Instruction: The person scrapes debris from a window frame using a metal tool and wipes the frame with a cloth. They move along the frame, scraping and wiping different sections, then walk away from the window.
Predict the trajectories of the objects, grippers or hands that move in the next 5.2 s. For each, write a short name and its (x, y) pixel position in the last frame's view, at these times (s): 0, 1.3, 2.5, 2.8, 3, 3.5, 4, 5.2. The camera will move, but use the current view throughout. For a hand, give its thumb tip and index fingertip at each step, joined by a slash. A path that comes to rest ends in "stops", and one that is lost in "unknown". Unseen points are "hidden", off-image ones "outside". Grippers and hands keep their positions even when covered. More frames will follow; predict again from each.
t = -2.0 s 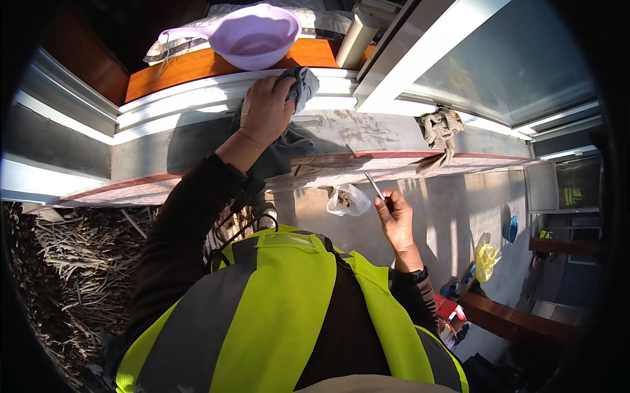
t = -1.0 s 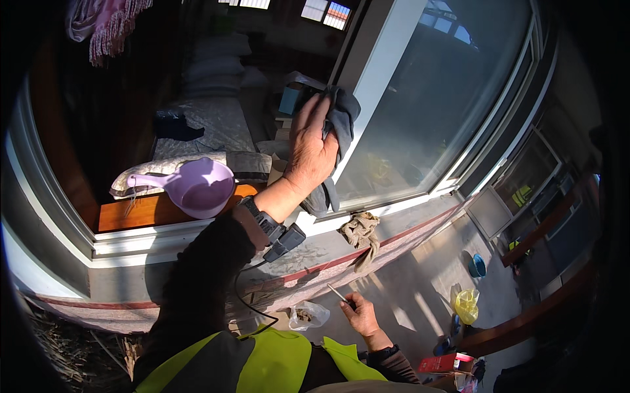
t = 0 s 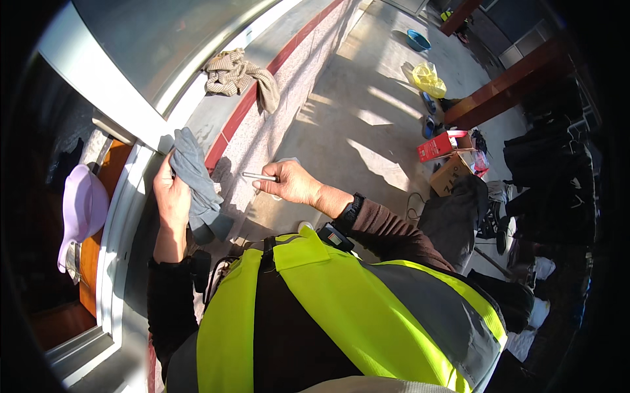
gray cloth: (197, 182) (272, 183) (299, 167) (300, 174) (283, 171) (177, 204) (138, 343) (135, 271)
small thin metal scraper: (260, 177) (306, 131) (318, 138) (315, 136) (297, 130) (167, 161) (206, 174) (254, 130)
left hand: (184, 157)/(187, 145) (265, 205)/(258, 179) (218, 193)/(210, 184) (87, 232)/(82, 228) (88, 251)/(82, 245) (194, 210)/(147, 188) (130, 346)/(118, 351) (147, 273)/(127, 270)
right hand: (255, 185)/(266, 187) (297, 158)/(298, 146) (309, 158)/(312, 152) (307, 148)/(305, 151) (292, 150)/(290, 144) (178, 188)/(171, 174) (209, 187)/(208, 192) (252, 141)/(255, 154)

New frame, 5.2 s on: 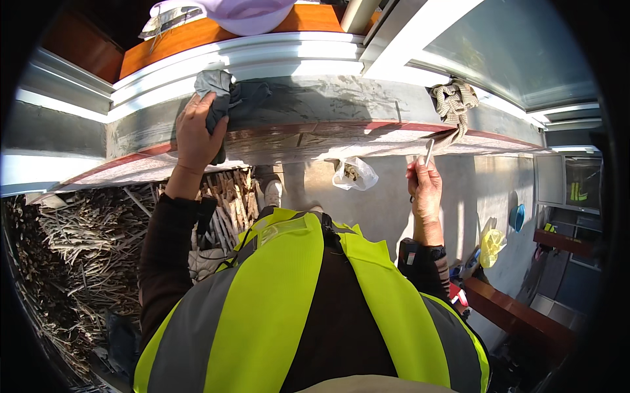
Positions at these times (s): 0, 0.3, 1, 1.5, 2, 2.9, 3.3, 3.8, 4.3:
gray cloth: (217, 98) (324, 85) (378, 100) (377, 85) (404, 65) (396, 80) (382, 106) (349, 98) (333, 95)
small thin metal scraper: (428, 154) (424, 181) (415, 201) (413, 189) (426, 205) (429, 219) (422, 227) (433, 222) (461, 125)
left hand: (222, 113)/(212, 88) (329, 107)/(332, 88) (399, 130)/(413, 119) (376, 96)/(394, 92) (410, 82)/(420, 75) (397, 77)/(403, 64) (399, 82)/(394, 74) (342, 111)/(350, 77) (328, 131)/(341, 90)
right hand: (417, 157)/(407, 165) (416, 185)/(406, 192) (410, 205)/(402, 211) (409, 194)/(401, 200) (419, 209)/(412, 214) (420, 222)/(413, 224) (417, 228)/(408, 231) (425, 223)/(417, 228) (447, 125)/(455, 118)

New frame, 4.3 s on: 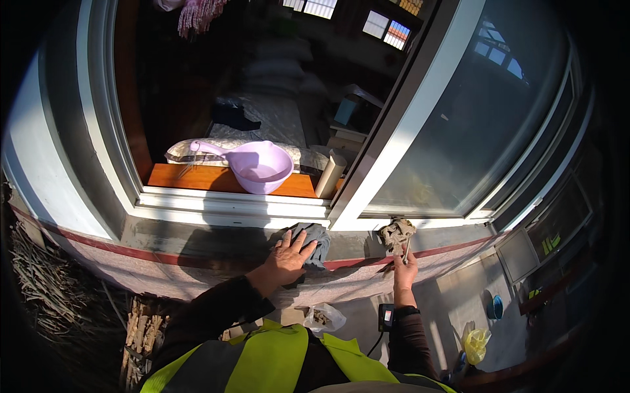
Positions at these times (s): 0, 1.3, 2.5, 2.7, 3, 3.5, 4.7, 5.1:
gray cloth: (309, 244) (327, 253) (398, 253) (389, 249) (338, 253) (388, 249) (354, 247) (215, 245)
small thin metal scraper: (407, 251) (410, 238) hidden hidden hidden hidden hidden hidden
brown knitted cloth: (396, 236) (394, 235) (455, 303) (455, 303) (463, 303) (456, 315) (410, 300) (407, 294)
left hand: (305, 270)/(314, 240) (322, 258)/(329, 239) (397, 249)/(403, 237) (381, 252)/(390, 240) (332, 252)/(339, 237) (386, 244)/(390, 234) (352, 254)/(355, 248) (202, 248)/(207, 235)
right hand: (395, 254)/(401, 247) (394, 241)/(410, 234) (463, 301)/(458, 292) (465, 300)/(457, 292) (476, 299)/(464, 289) (472, 312)/(463, 302) (429, 292)/(426, 283) (417, 293)/(415, 280)

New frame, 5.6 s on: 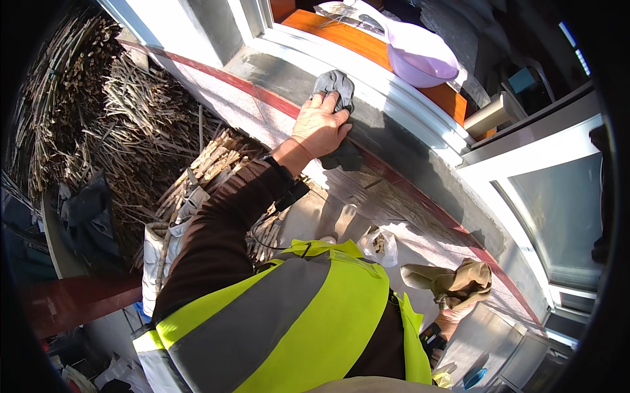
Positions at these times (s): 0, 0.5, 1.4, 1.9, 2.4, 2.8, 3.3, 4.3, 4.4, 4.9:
gray cloth: (337, 103) (247, 71) (341, 122) (480, 226) (465, 206) (492, 234) (512, 273) (520, 297) (517, 276) (476, 213)
brown knitted cloth: (461, 283) (461, 290) (451, 327) (447, 357) (449, 364) (451, 363) (484, 356) (506, 334) (507, 333) (502, 324)
left hand: (339, 118)/(342, 106) (243, 61)/(249, 55) (342, 114)/(346, 94) (479, 230)/(488, 224) (464, 204)/(473, 191) (491, 234)/(499, 226) (509, 269)/(515, 269) (517, 290)/(524, 285) (512, 275)/(520, 268) (476, 216)/(476, 202)
right hand: (485, 290)/(484, 272) (485, 292)/(486, 277) (469, 333)/(467, 316) (459, 362)/(460, 349) (460, 369)/(462, 356) (462, 368)/(463, 356) (496, 363)/(499, 350) (517, 335)/(519, 323) (513, 330)/(518, 321) (513, 321)/(512, 311)

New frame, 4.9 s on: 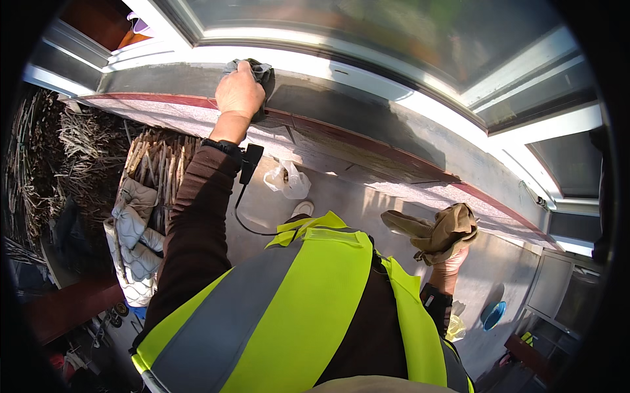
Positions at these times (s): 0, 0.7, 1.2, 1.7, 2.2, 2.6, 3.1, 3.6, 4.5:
gray cloth: (257, 81) (454, 161) (399, 147) (474, 172) (501, 222) (493, 203) (519, 200) (522, 199) (538, 198)
small thin metal scraper: hidden (460, 254) (470, 265) (470, 293) (477, 296) (487, 274) (512, 280) (527, 282) (522, 291)
brown knitted cloth: (443, 233) (431, 262) (444, 272) (448, 296) (454, 299) (466, 276) (493, 276) (512, 282) (510, 291)
left hand: (254, 84)/(248, 71) (452, 182)/(459, 173) (366, 128)/(369, 108) (462, 163)/(469, 158) (494, 190)/(507, 190) (480, 177)/(492, 173) (500, 171)/(508, 174) (508, 169)/(516, 161) (530, 195)/(533, 188)
right hand: (462, 225)/(456, 210) (451, 259)/(440, 242) (436, 271)/(443, 254) (464, 295)/(459, 281) (471, 299)/(467, 286) (481, 274)/(477, 262) (505, 279)/(505, 268) (523, 283)/(519, 270) (518, 293)/(517, 281)

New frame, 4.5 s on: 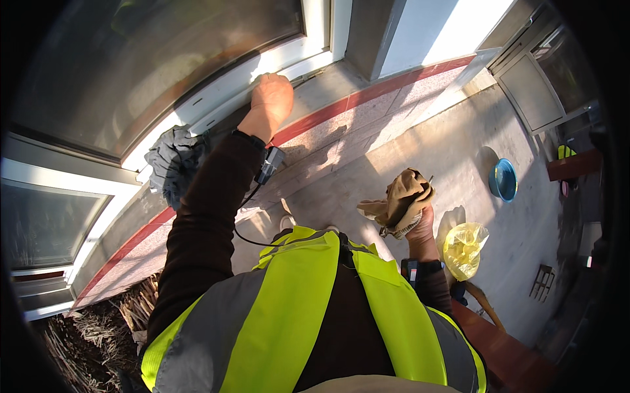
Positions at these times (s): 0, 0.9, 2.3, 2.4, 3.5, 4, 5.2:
brown knitted cloth: (404, 201) (406, 197) (419, 234) (418, 239) (484, 278) (486, 277) (533, 290)
long metal rod with fitting and wire: (287, 84) (295, 87) (362, 116) (367, 119) (441, 115) (497, 132) (558, 217)
left hand: (284, 96)/(279, 86) (293, 97)/(294, 87) (363, 124)/(368, 114) (368, 129)/(372, 119) (443, 107)/(442, 107) (498, 126)/(496, 125) (559, 214)/(559, 213)
right hand: (423, 189)/(404, 179) (425, 185)/(407, 175) (438, 229)/(428, 219) (438, 235)/(428, 224) (496, 284)/(495, 275) (492, 286)/(489, 280) (534, 300)/(532, 297)

